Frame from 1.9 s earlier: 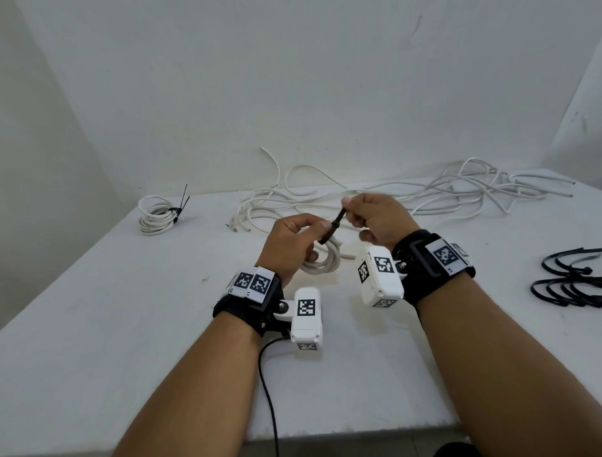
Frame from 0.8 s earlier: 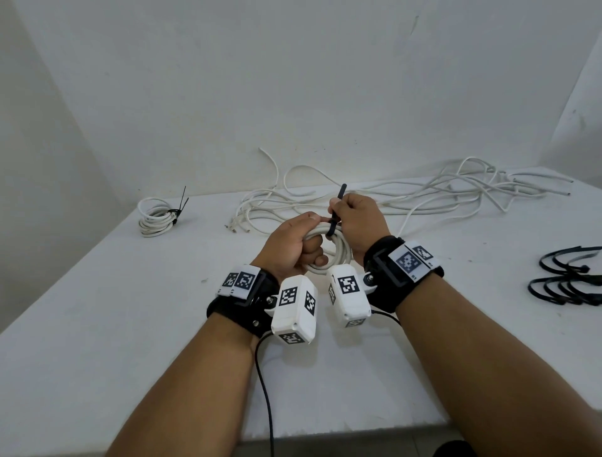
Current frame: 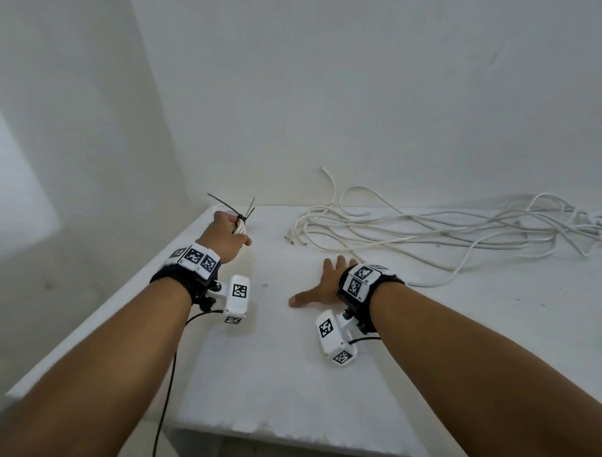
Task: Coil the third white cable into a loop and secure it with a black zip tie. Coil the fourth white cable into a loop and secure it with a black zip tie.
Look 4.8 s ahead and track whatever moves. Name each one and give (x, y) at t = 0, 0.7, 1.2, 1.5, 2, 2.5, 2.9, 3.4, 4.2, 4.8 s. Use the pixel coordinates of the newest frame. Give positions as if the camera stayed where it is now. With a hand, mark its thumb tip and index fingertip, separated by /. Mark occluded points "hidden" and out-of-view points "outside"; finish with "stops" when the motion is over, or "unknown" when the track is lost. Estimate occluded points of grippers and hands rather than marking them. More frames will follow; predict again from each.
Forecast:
white cable: (239, 227) (234, 220) (228, 216) stops
black zip tie: (231, 209) (242, 201) stops
white cable: hidden hidden hidden hidden hidden (338, 206) (380, 229) (370, 247) (382, 261) (380, 249)
left hand: (241, 235)/(235, 220) (234, 220)/(236, 217) (240, 225)/(236, 213) (276, 213)/(274, 213) (292, 223)/(290, 225) (327, 210)/(333, 218) (365, 232)/(368, 243) (363, 224)/(372, 222) (373, 256)/(381, 272) (380, 231)/(391, 236)
right hand: (291, 302)/(330, 259) (292, 303)/(329, 258) (292, 304)/(328, 258) (301, 308)/(327, 259) (309, 309)/(327, 259) (336, 259)/(332, 265) (388, 229)/(381, 227) (376, 241)/(375, 271) (377, 270)/(392, 263) (391, 230)/(399, 268)

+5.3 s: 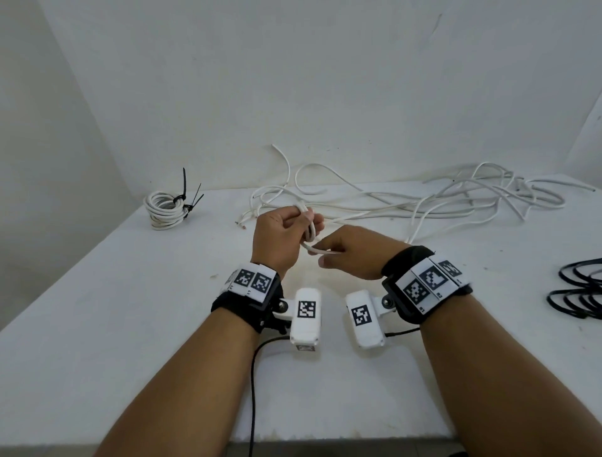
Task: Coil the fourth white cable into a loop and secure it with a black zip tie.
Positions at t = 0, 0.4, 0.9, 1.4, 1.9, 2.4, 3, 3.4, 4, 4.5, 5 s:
white cable: (309, 233) (325, 245) (327, 237) (317, 221) (321, 247) (324, 243) (323, 214) (306, 207) (326, 248) (323, 238) (323, 239)
left hand: (307, 214)/(316, 220) (319, 229)/(334, 249) (328, 218)/(344, 233) (307, 206)/(328, 209) (321, 232)/(316, 254) (324, 222)/(341, 243) (312, 202)/(331, 200) (308, 211)/(318, 207) (322, 246)/(332, 249) (316, 215)/(335, 224) (315, 207)/(329, 229)
right hand: (318, 258)/(310, 258) (333, 230)/(339, 229) (338, 210)/(339, 232) (324, 233)/(322, 257) (323, 259)/(330, 256) (334, 219)/(341, 217) (335, 210)/(346, 240) (324, 250)/(316, 254) (327, 238)/(332, 239) (335, 220)/(334, 208) (329, 227)/(328, 225)

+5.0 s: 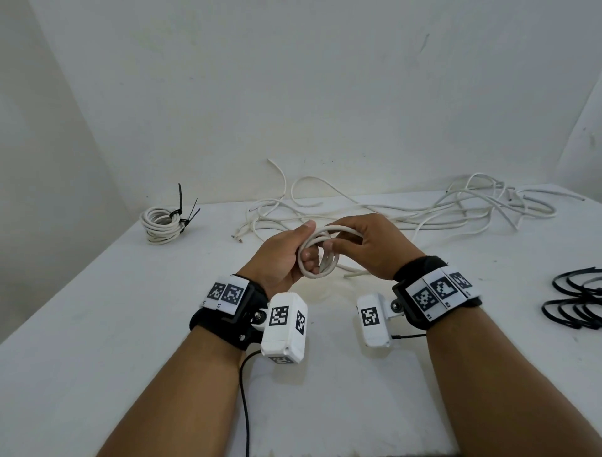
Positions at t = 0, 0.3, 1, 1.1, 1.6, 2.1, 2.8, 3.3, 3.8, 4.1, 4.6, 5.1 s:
white cable: (319, 253) (320, 255) (325, 249) (325, 240) (300, 237) (314, 253) (306, 255) (310, 239) (365, 252) (418, 254) (421, 274) (408, 258)
left hand: (311, 222)/(324, 243) (317, 224)/(321, 249) (324, 224)/(326, 242) (317, 218)/(320, 234) (294, 210)/(300, 227) (315, 234)/(308, 259) (300, 216)/(307, 238) (298, 214)/(309, 212) (365, 224)/(373, 230) (415, 227)/(427, 233) (418, 246)/(428, 253) (405, 231)/(415, 235)
right hand: (325, 241)/(323, 239) (332, 244)/(326, 240) (333, 232)/(329, 238) (349, 213)/(341, 214) (323, 257)/(312, 264) (315, 263)/(318, 269) (309, 251)/(304, 232) (316, 225)/(312, 216) (372, 239)/(373, 255) (483, 237)/(497, 256) (544, 289)/(572, 282) (511, 247)/(514, 258)

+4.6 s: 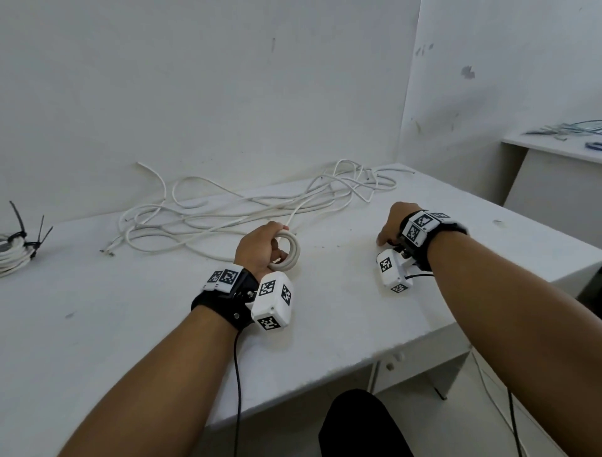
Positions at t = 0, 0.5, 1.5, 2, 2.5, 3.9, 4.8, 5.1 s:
white cable: (284, 251) (270, 239) (191, 265) (195, 269) (173, 262) (187, 268) stops
black zip tie: hidden (337, 209) (225, 229) (207, 238) (167, 249) (192, 246) (193, 240) (192, 239)
left hand: (279, 227)/(287, 231) (264, 216)/(272, 218) (193, 238)/(198, 245) (199, 245)/(208, 237) (169, 235)/(167, 243) (187, 244)/(178, 251) (190, 236)/(196, 238) (189, 232)/(195, 236)
right hand: (379, 245)/(393, 235) (351, 216)/(355, 224) (221, 235)/(227, 231) (206, 246)/(206, 236) (192, 273)/(169, 253) (196, 241)/(197, 247) (187, 241)/(195, 250) (186, 234)/(185, 244)

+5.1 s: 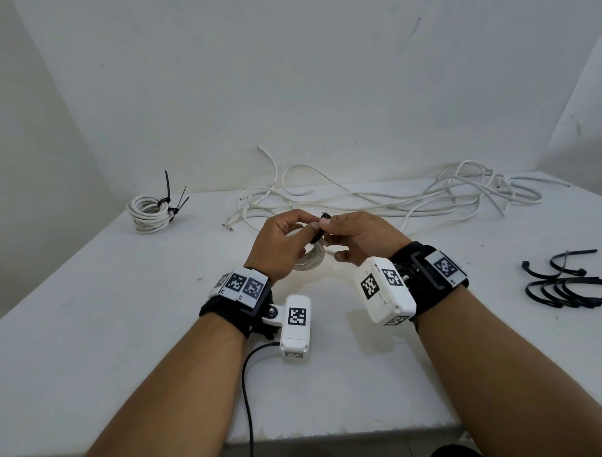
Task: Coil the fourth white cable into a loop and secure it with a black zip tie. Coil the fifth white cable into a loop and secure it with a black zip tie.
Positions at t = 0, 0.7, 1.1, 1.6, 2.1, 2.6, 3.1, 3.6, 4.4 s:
white cable: (309, 253) (315, 256) (314, 261) (312, 261) (203, 233) (138, 205) (155, 196) (152, 196) hidden
black zip tie: (320, 229) (326, 233) (331, 224) (326, 222) (218, 198) (160, 187) (175, 192) (177, 193) hidden
left hand: (317, 221)/(323, 226) (319, 228)/(324, 233) (320, 226)/(322, 238) (316, 226)/(325, 239) (208, 226)/(210, 217) (147, 215)/(137, 197) (159, 200)/(160, 191) (162, 206)/(155, 189) (236, 202)/(239, 207)
right hand: (318, 223)/(314, 233) (333, 210)/(337, 222) (326, 204)/(324, 221) (318, 199)/(318, 225) (231, 270)/(261, 274) (215, 298)/(257, 241) (218, 299)/(257, 241) stops

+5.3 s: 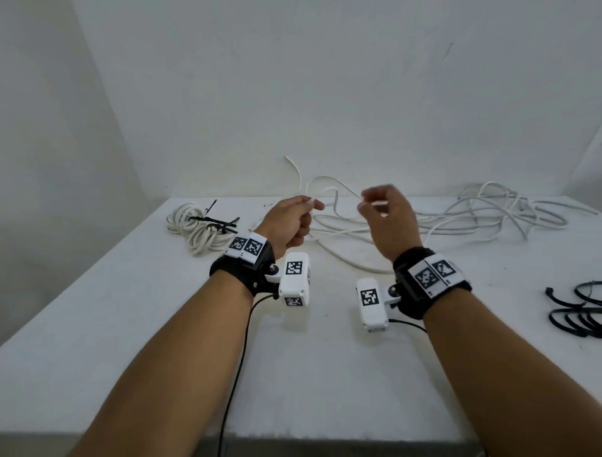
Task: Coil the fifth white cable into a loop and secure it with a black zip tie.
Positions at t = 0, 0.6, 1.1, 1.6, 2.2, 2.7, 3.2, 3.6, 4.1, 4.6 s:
white cable: (334, 196) (336, 201) (323, 238) (345, 251) (326, 229) (335, 249) (350, 249) (325, 223) (343, 252) (344, 235)
left hand: (310, 205)/(321, 210) (324, 204)/(338, 205) (320, 224)/(328, 218) (343, 244)/(360, 256) (321, 210)/(336, 207) (334, 242)/(330, 260) (338, 224)/(352, 247) (316, 210)/(335, 204) (338, 245)/(347, 261) (337, 218)/(357, 219)
right hand: (361, 205)/(360, 196) (348, 212)/(343, 226) (336, 263)/(331, 270) (352, 240)/(358, 238) (340, 235)/(334, 254) (334, 269)/(334, 273) (361, 219)/(361, 223) (329, 246)/(340, 267) (345, 254)/(356, 247) (352, 223)/(364, 252)

